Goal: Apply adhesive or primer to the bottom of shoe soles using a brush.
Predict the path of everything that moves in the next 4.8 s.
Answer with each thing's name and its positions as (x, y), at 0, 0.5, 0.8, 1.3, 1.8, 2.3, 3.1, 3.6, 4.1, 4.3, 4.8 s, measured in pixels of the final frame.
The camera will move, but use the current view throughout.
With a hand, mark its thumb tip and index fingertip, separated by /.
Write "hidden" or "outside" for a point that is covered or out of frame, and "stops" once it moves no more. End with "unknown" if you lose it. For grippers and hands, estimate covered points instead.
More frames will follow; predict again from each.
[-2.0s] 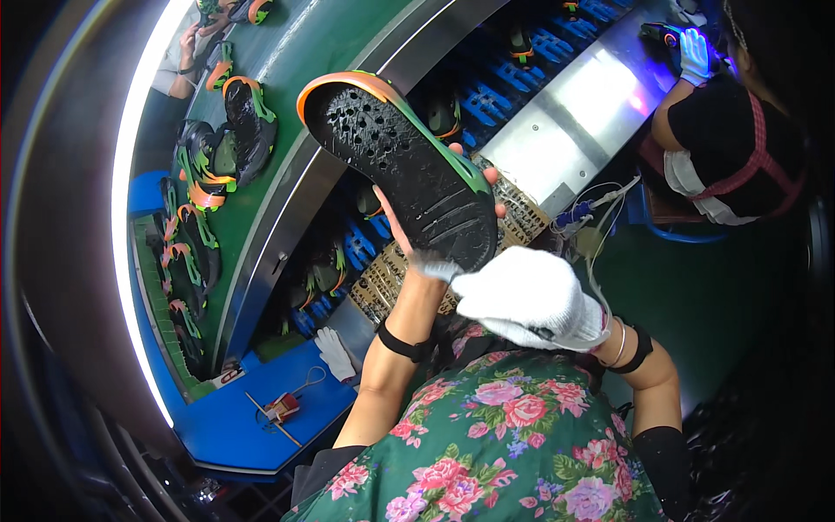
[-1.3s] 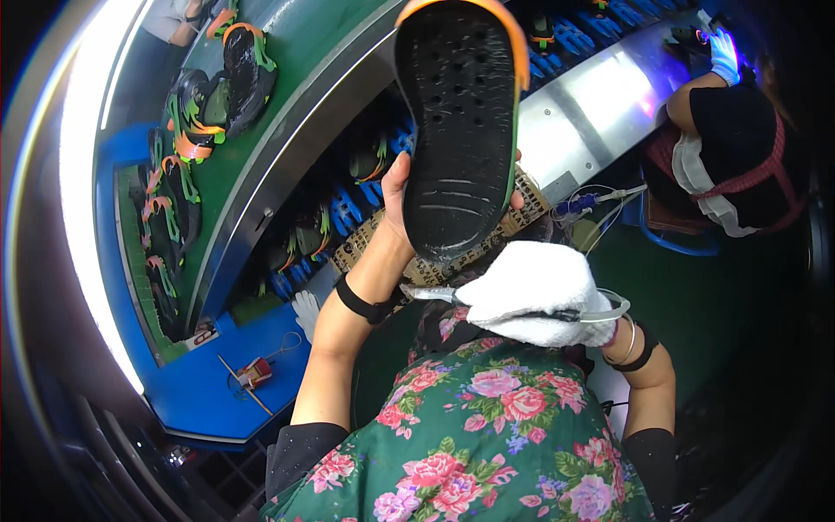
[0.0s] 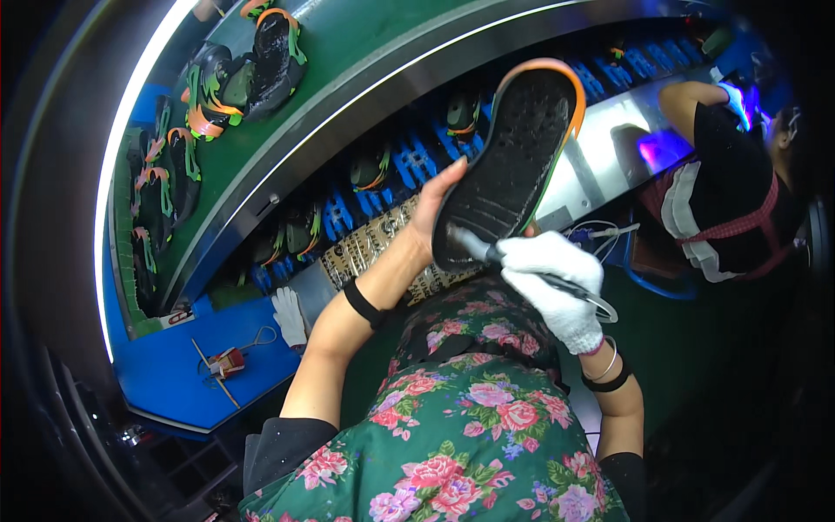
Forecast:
adhesive brush with feed tube: (496, 256) (564, 178) (598, 235) (572, 243) (596, 236) (595, 220) (518, 228) (529, 209) (555, 151) (523, 190) (558, 181)
black sole with orange and green trim: (511, 163) (517, 209) (470, 131) outside stops
black sole with orange and green trim: hidden outside outside outside outside outside (481, 267) (484, 209) (520, 207) (503, 213) hidden
left hand: (452, 152)/(517, 169) (477, 194)/(534, 211) (385, 168)/(498, 127) outside outside outside (421, 210)/(503, 236) (416, 181)/(493, 172) (451, 186)/(527, 182) (430, 198)/(515, 186) unknown
right hand: (509, 276)/(510, 261) (565, 207)/(563, 195) (611, 258)/(615, 247) (582, 253)/(579, 238) (603, 245)/(603, 232) (603, 231)/(602, 220) (535, 251)/(527, 228) (543, 235)/(551, 221) (544, 219)/(534, 188) (541, 239)/(542, 212) (554, 243)/(556, 217)

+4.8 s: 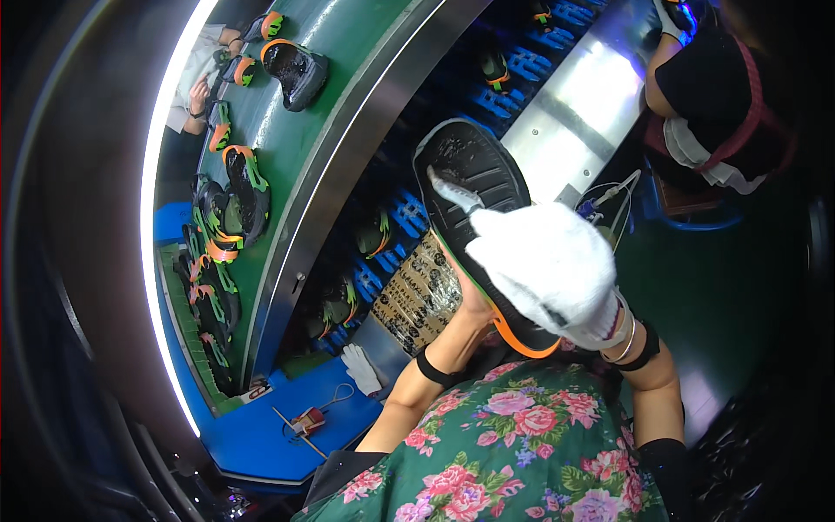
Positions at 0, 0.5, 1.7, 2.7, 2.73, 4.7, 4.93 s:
adhesive brush with feed tube: (479, 213) (457, 259) (460, 299) (471, 292) (470, 293) (478, 281) (476, 319)
black sole with orange and green trim: hidden hidden (410, 222) (374, 212) (371, 211) (439, 192) (459, 197)
right hand: (500, 268)/(483, 250) (493, 280)/(476, 264) (490, 324)/(472, 309) (499, 322)/(482, 307) (498, 321)/(482, 306) (499, 320)/(481, 306) (507, 343)/(488, 334)

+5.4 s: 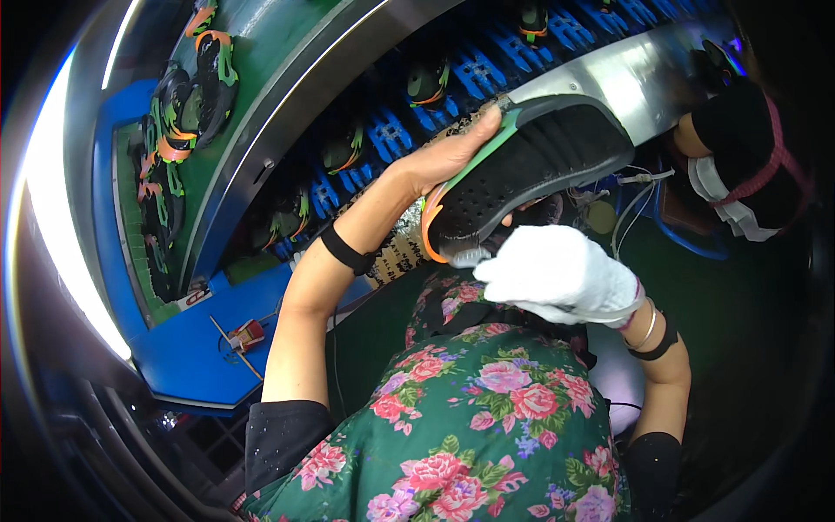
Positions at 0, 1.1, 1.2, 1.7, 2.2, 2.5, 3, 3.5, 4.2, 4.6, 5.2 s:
adhesive brush with feed tube: (488, 262) (541, 183) (536, 183) (538, 100) (510, 163) (511, 159) (528, 176) (495, 211) (487, 272) (489, 257) (492, 261)
black sole with orange and green trim: (524, 170) (500, 147) (494, 144) (508, 151) (508, 147) (486, 135) (456, 111) (436, 91) (459, 98) (528, 117) (545, 121)
left hand: (491, 108)/(526, 157) (431, 148)/(498, 138) (436, 165)/(498, 149) (458, 155)/(536, 150) (458, 159)/(540, 163) (434, 144)/(514, 138) (400, 118)/(525, 96) (386, 101)/(503, 71) (396, 103)/(520, 91) (427, 124)/(525, 125) (460, 120)/(524, 131)
right hand: (511, 301)/(489, 290) (556, 216)/(558, 205) (553, 216)/(552, 208) (560, 198)/(537, 146) (538, 232)/(529, 196) (528, 225)/(511, 204) (543, 224)/(549, 209) (508, 258)/(496, 247) (513, 288)/(505, 278) (520, 290)/(502, 277) (516, 297)/(501, 284)

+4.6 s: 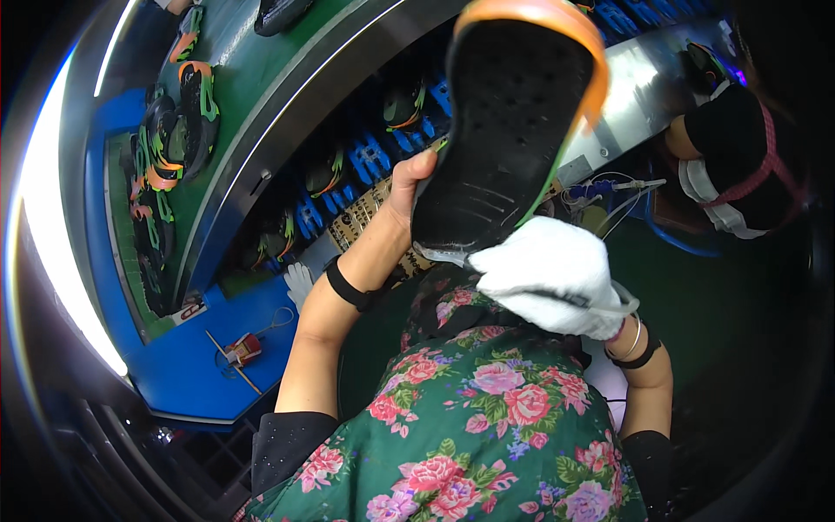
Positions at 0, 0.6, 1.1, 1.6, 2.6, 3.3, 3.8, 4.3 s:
adhesive brush with feed tube: (472, 262) (476, 267) (487, 236) (478, 267) (505, 242) (599, 189) (606, 166) (639, 173)
black sole with orange and green trim: (509, 128) (524, 130) (522, 123) (502, 117) (486, 152) outside stops
left hand: (411, 138)/(506, 136) (443, 133)/(505, 141) (428, 120)/(491, 125) (431, 112)/(513, 120) (439, 141)/(503, 141) outside outside unknown
right hand: (504, 294)/(485, 280) (500, 300)/(484, 288) (508, 277)/(502, 264) (504, 282)/(496, 262) (521, 267)/(513, 250) (614, 205)/(611, 185) (618, 181)/(614, 161) (651, 184)/(649, 169)

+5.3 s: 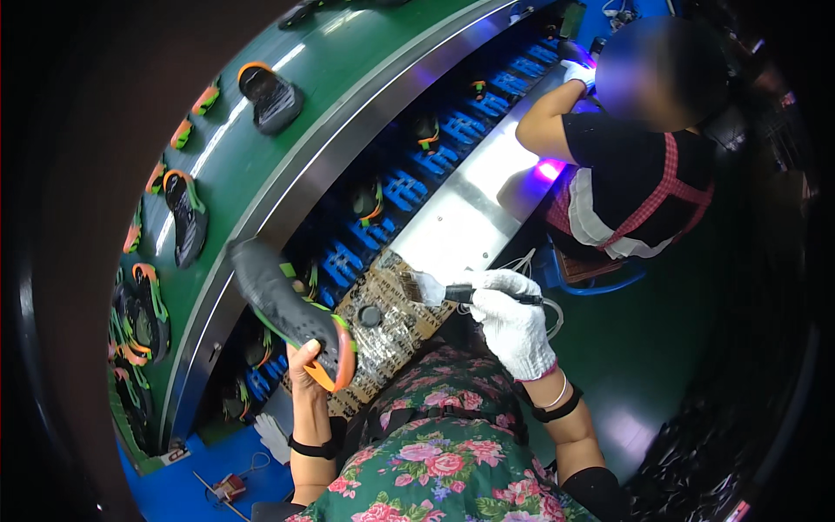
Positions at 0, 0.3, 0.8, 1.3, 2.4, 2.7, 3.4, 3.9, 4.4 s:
adhesive brush with feed tube: (459, 294) (361, 333) (336, 331) (321, 327) (323, 364) (335, 370) (346, 362) (347, 368) (361, 366)
black sole with orange and green trim: (294, 313) (356, 340) (339, 340) (339, 332) (332, 327) (321, 327) (296, 319) (286, 311) (278, 308)
left hand: (313, 342)/(310, 302) (362, 369)/(372, 330) (291, 332)/(347, 298) (302, 344)/(360, 317) (295, 338)/(371, 303) (287, 329)/(369, 324) (262, 323)/(344, 312) (261, 319)/(332, 307) (256, 315)/(322, 303)
right hand: (473, 301)/(467, 294) (384, 345)/(375, 328) (358, 350)/(353, 347) (361, 372)/(338, 340) (356, 380)/(332, 372) (371, 393)/(345, 382) (376, 388)/(361, 378) (376, 388)/(365, 383) (382, 385)/(375, 377)

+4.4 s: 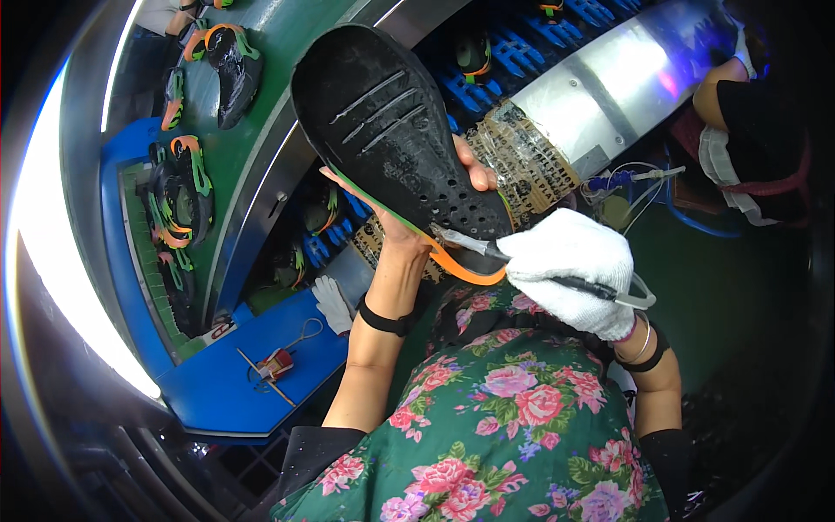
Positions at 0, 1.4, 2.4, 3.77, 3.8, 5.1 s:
adhesive brush with feed tube: (496, 251) (508, 257) (521, 277) (507, 320) (507, 314) (535, 282)
black sole with orange and green trim: (397, 150) (419, 125) (426, 124) (533, 220) (531, 218) (558, 219)
left hand: (346, 165)/(449, 153) (355, 141)/(473, 123) (413, 147)/(490, 140) (520, 159)/(556, 194) (517, 161)/(555, 199) (514, 143)/(555, 173)
right hand: (519, 281)/(517, 269) (528, 300)/(517, 294) (539, 292)/(540, 273) (539, 338)/(523, 334) (536, 341)/(520, 336) (562, 303)/(554, 291)

